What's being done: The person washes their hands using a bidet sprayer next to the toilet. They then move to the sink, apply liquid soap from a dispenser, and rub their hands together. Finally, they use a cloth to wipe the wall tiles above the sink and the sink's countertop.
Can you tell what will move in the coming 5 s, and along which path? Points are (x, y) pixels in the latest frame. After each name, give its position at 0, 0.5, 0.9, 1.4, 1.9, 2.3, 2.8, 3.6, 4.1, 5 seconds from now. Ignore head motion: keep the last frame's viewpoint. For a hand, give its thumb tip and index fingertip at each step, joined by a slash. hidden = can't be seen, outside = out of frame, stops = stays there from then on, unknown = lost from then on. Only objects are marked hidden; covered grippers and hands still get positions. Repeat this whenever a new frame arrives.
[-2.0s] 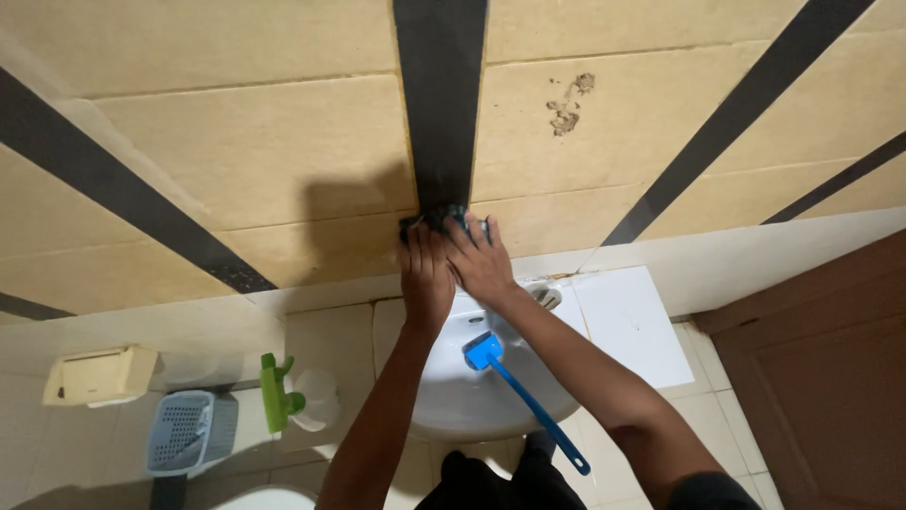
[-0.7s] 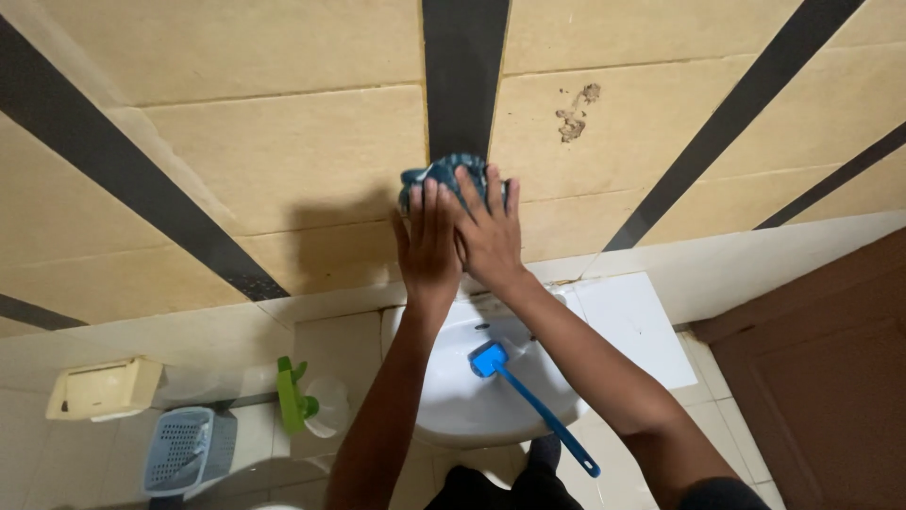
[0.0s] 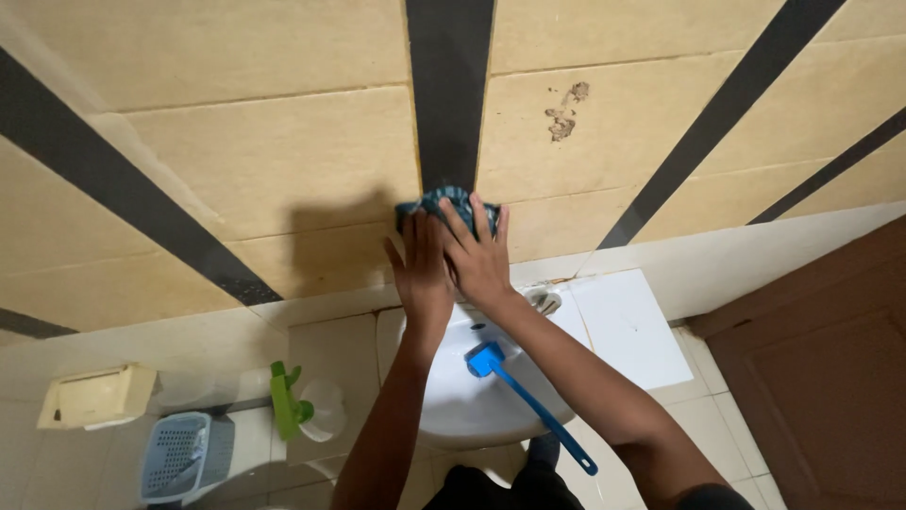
dark teal patterned cloth: (449, 211) (451, 215) (449, 207) (448, 232) (450, 245) (453, 258) (443, 251) (417, 272) (392, 285) (368, 239)
left hand: (444, 252)/(431, 219) (448, 253)/(433, 220) (446, 245)/(435, 214) (440, 266)/(433, 237) (437, 282)/(441, 250) (442, 289)/(444, 262) (435, 280)/(433, 253) (408, 300)/(398, 280) (377, 301)/(363, 280) (329, 257)/(308, 226)
right hand: (442, 250)/(432, 216) (445, 250)/(439, 220) (444, 243)/(439, 208) (445, 268)/(441, 239) (458, 278)/(442, 252) (456, 286)/(446, 262) (448, 279)/(439, 261) (419, 306)/(413, 278) (410, 302)/(391, 284) (380, 251)/(389, 219)

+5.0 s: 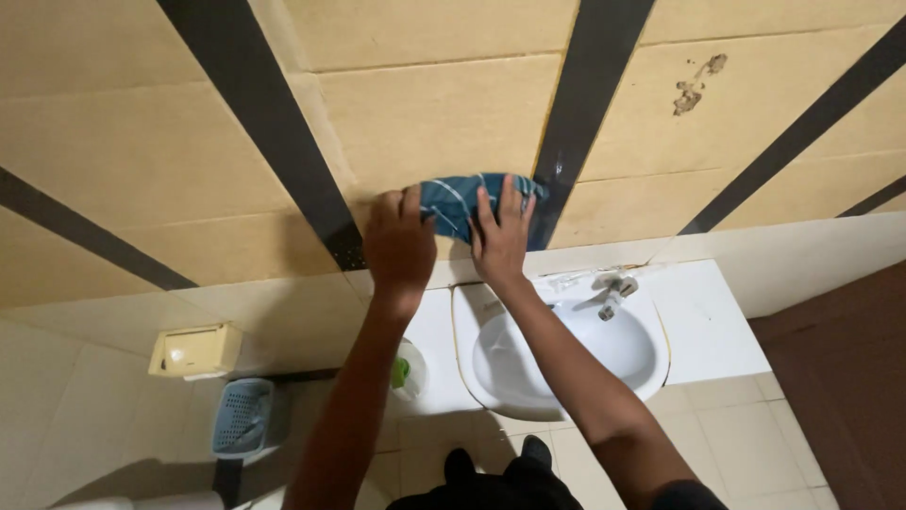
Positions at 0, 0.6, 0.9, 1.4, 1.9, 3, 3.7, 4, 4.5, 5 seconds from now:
dark teal patterned cloth: (467, 204) (466, 174) (465, 172) (461, 168) (460, 166) (484, 219) (485, 204) (486, 217) (481, 212) (476, 210)
left hand: (434, 219)/(418, 188) (445, 199)/(449, 170) (441, 188)/(447, 170) (433, 187)/(443, 166) (434, 182)/(448, 155) (467, 239)/(459, 218) (469, 224)/(460, 202) (473, 238)/(465, 213) (470, 235)/(449, 209) (467, 232)/(439, 213)
right hand: (471, 219)/(486, 186) (461, 206)/(465, 171) (461, 196)/(467, 164) (458, 192)/(458, 163) (461, 191)/(464, 161) (478, 242)/(473, 216) (484, 228)/(477, 200) (490, 232)/(479, 208) (474, 229)/(466, 202) (469, 236)/(457, 210)

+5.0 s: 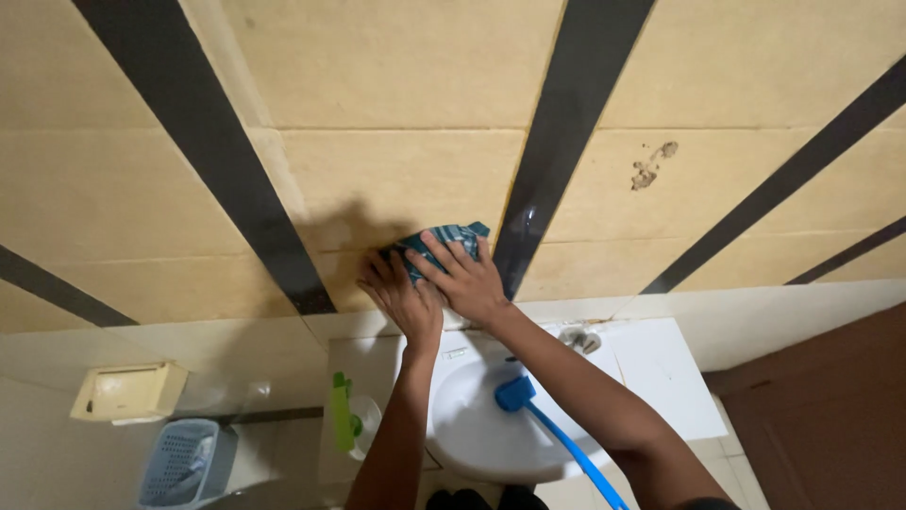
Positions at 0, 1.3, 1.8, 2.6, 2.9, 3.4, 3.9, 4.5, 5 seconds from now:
dark teal patterned cloth: (432, 251) (477, 247) (477, 255) (488, 231) (483, 240) (485, 246) (485, 233) (456, 239) (446, 243)
left hand: (422, 273)/(393, 251) (461, 267)/(456, 239) (460, 276)/(455, 250) (467, 258)/(464, 228) (467, 263)/(461, 236) (466, 267)/(464, 242) (468, 257)/(463, 228) (440, 258)/(424, 235) (431, 262)/(417, 240)
right hand: (424, 277)/(412, 251) (474, 270)/(475, 239) (478, 274)/(473, 246) (488, 258)/(482, 225) (487, 263)/(477, 232) (487, 269)/(478, 237) (484, 258)/(475, 227) (463, 260)/(444, 230) (448, 268)/(431, 244)

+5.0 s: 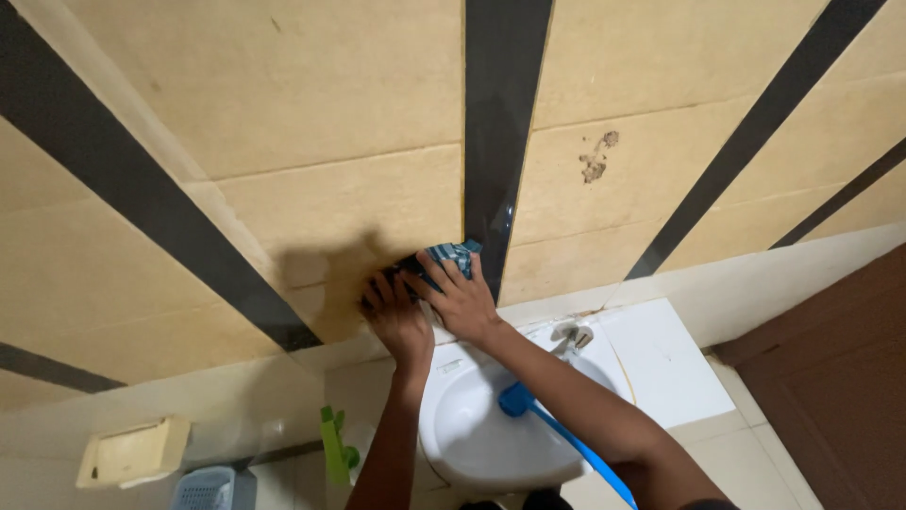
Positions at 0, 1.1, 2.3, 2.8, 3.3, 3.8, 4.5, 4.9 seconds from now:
dark teal patterned cloth: (423, 272) (436, 269) (532, 349) (627, 375) (666, 380) (632, 369) (635, 393) (634, 395)
left hand: (411, 292)/(395, 272) (421, 294)/(412, 274) (517, 373)/(515, 349) (614, 398)/(619, 371) (659, 411)/(641, 376) (618, 381)/(598, 358) (649, 408)/(628, 380) (650, 403)/(626, 381)
right hand: (428, 296)/(409, 275) (443, 294)/(426, 272) (544, 363)/(522, 340) (633, 394)/(624, 366) (678, 401)/(674, 361) (620, 381)/(608, 356) (645, 397)/(629, 369) (649, 391)/(630, 373)

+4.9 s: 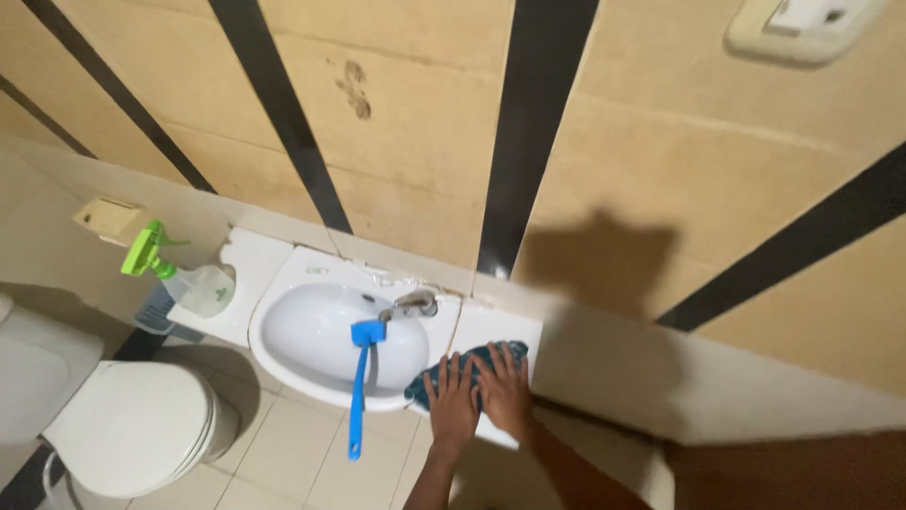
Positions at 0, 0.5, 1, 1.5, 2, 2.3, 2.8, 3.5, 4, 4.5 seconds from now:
right hand: (482, 377)/(475, 353) (490, 379)/(481, 355) (496, 379)/(482, 347) (495, 380)/(481, 346) (491, 380)/(479, 345) (495, 394)/(482, 360) (490, 391)/(480, 356) (487, 400)/(477, 365) (480, 379)/(472, 344) (480, 378)/(473, 345)

